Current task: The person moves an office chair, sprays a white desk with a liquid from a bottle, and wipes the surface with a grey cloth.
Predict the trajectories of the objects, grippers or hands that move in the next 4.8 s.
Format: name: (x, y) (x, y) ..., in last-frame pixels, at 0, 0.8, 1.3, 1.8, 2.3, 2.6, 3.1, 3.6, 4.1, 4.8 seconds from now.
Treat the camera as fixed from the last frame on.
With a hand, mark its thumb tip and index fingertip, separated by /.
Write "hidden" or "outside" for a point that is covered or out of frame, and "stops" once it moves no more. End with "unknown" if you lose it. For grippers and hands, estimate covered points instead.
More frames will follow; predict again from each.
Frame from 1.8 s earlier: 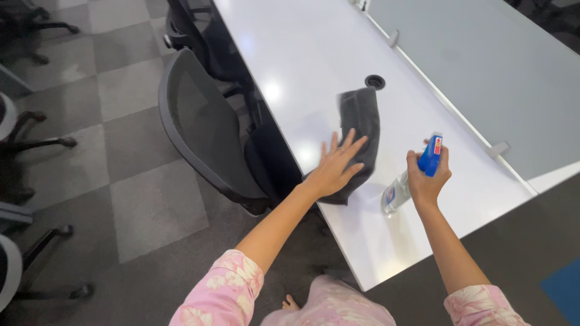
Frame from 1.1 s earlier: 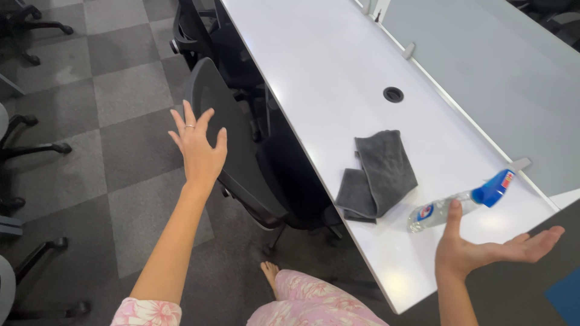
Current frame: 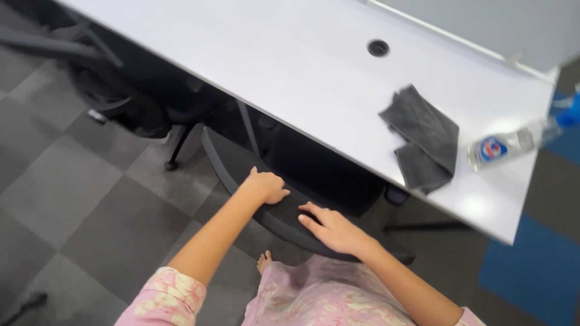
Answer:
black mesh-back office chair: (304, 195) (330, 210) (331, 201) (328, 225) (304, 244) (285, 234) (229, 236) (239, 209) stops
clear spray bottle with blue trigger: (521, 140) (521, 140) (521, 140) (521, 140) (521, 140) (521, 140) (521, 140) (521, 140) (521, 140) outside
dark grey cloth: (421, 139) (421, 139) (421, 139) (421, 139) (421, 139) (421, 139) (421, 139) (421, 139) (552, 72) (537, 74)
left hand: (287, 193)/(277, 189) (327, 213)/(315, 209) (324, 217)/(312, 211) (312, 260)/(300, 250) (271, 278)/(260, 270) (232, 241)/(219, 250) (198, 221)/(175, 226) (355, 130)/(338, 110) (482, 127)/(472, 101) (469, 128)/(475, 110)
right hand: (303, 217)/(303, 208) (347, 231)/(351, 231) (341, 237)/(351, 235) (328, 285)/(337, 276) outside/(277, 315) (324, 297)/(306, 281) (491, 195)/(486, 177) (567, 150)/outside outside outside

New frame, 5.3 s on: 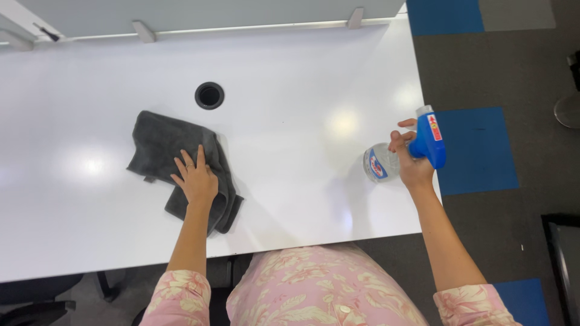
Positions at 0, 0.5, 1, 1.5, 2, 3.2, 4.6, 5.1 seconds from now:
clear spray bottle with blue trigger: (399, 154) (431, 169) (428, 176) (417, 157) (421, 179) (279, 249) (82, 282) (76, 233)
dark grey cloth: (184, 170) (191, 168) (195, 164) (192, 161) (188, 159) outside outside outside
left hand: (208, 167)/(199, 146) (245, 175)/(199, 146) (244, 174)/(199, 145) (244, 173)/(198, 145) (243, 172)/(198, 144) outside outside outside
right hand: (391, 133)/(399, 127) (420, 142)/(429, 134) (405, 147)/(412, 142) (392, 130)/(397, 130) (397, 150)/(401, 147) (259, 209)/(266, 200) (131, 186)/(142, 179) (117, 155)/(129, 145)

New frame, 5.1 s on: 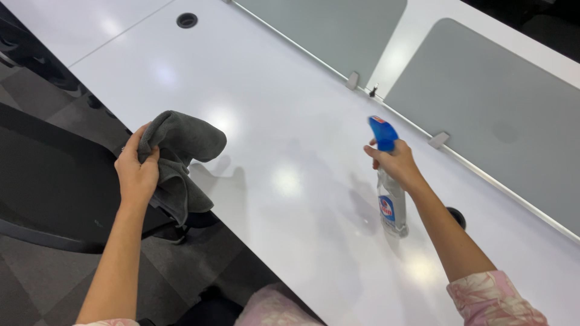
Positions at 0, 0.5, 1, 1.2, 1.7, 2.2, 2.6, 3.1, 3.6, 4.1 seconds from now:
clear spray bottle with blue trigger: (389, 179) (303, 134) (265, 99) (266, 99) (257, 109) (257, 109) (257, 109) hidden hidden hidden
dark grey cloth: (179, 163) (164, 175) (181, 184) (192, 189) (277, 235) (438, 274) (484, 277) (427, 270) (502, 232) (451, 224)
left hand: (157, 146)/(151, 126) (140, 163)/(130, 143) (154, 169)/(149, 158) (171, 171)/(175, 168) (290, 223)/(298, 214) (382, 276)/(388, 268) (436, 265)/(447, 260) (408, 237)/(403, 218) (498, 192)/(499, 181) (404, 259)/(409, 251)
right hand: (365, 150)/(370, 149) (279, 126)/(289, 117) (255, 86)/(270, 77) (255, 100)/(280, 67) (329, 196)/(311, 201) (496, 281)/(484, 281) outside (477, 313)/(480, 314) outside (470, 281)/(477, 265)

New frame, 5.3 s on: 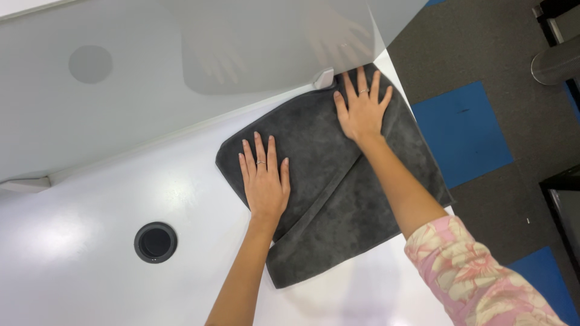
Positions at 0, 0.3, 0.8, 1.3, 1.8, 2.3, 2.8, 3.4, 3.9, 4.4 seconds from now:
dark grey cloth: (331, 177) (329, 190) (325, 171) (326, 188) (337, 178) (336, 190) (359, 221) (368, 232) (391, 273) (391, 263)
left hand: (286, 160)/(270, 137) (285, 158)/(265, 137) (279, 154)/(260, 132) (285, 150)/(268, 128) (287, 154)/(273, 131) (295, 158)/(287, 136) (325, 200)/(322, 176) (334, 208)/(331, 182) (370, 243)/(375, 217) (371, 245)/(373, 217)
right hand: (336, 94)/(345, 71) (333, 140)/(346, 111) (336, 102)/(332, 75) (349, 143)/(358, 116) (345, 97)/(358, 74) (377, 145)/(389, 121) (395, 180)/(424, 171) (390, 201)/(412, 177) (443, 266)/(478, 274) (409, 226)/(426, 206)

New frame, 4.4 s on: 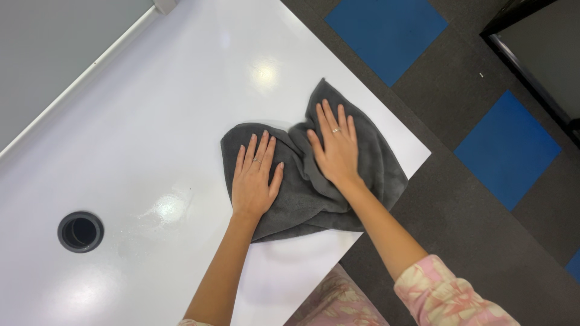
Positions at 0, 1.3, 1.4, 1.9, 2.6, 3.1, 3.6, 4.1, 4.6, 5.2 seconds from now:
dark grey cloth: (308, 172) (243, 200) (242, 198) (224, 179) (175, 192) (233, 168) (166, 190) (202, 172) (141, 208) (199, 204)
left hand: (281, 164)/(272, 138) (6, 249)/outside (14, 244)/outside (21, 244)/outside (9, 240)/outside (20, 238)/outside (22, 238)/outside (22, 237)/outside (19, 238)/outside (13, 243)/outside
right hand: (312, 131)/(322, 105) (201, 171)/(179, 157) (195, 167)/(173, 153) (150, 119)/(145, 80) (74, 187)/(45, 164) (169, 82)/(161, 51) (74, 205)/(38, 186) (91, 111)/(99, 73) (35, 248)/(2, 230) (159, 203)/(138, 184)

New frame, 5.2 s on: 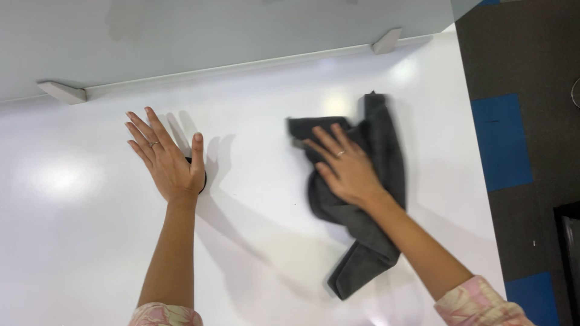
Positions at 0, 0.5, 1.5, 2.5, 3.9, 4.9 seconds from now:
dark grey cloth: (355, 186) (415, 187) (326, 222) (454, 212) (394, 245) (510, 190)
left hand: (200, 132)/(147, 109) (204, 130)/(149, 108) (209, 123)/(158, 103) (213, 123)/(169, 103) (300, 174)/(274, 151) (308, 201)/(274, 186)
right hand: (318, 166)/(309, 140) (395, 140)/(432, 126) (256, 246)/(244, 217) (423, 188)/(429, 159) (342, 251)/(345, 219) (498, 169)/(532, 158)

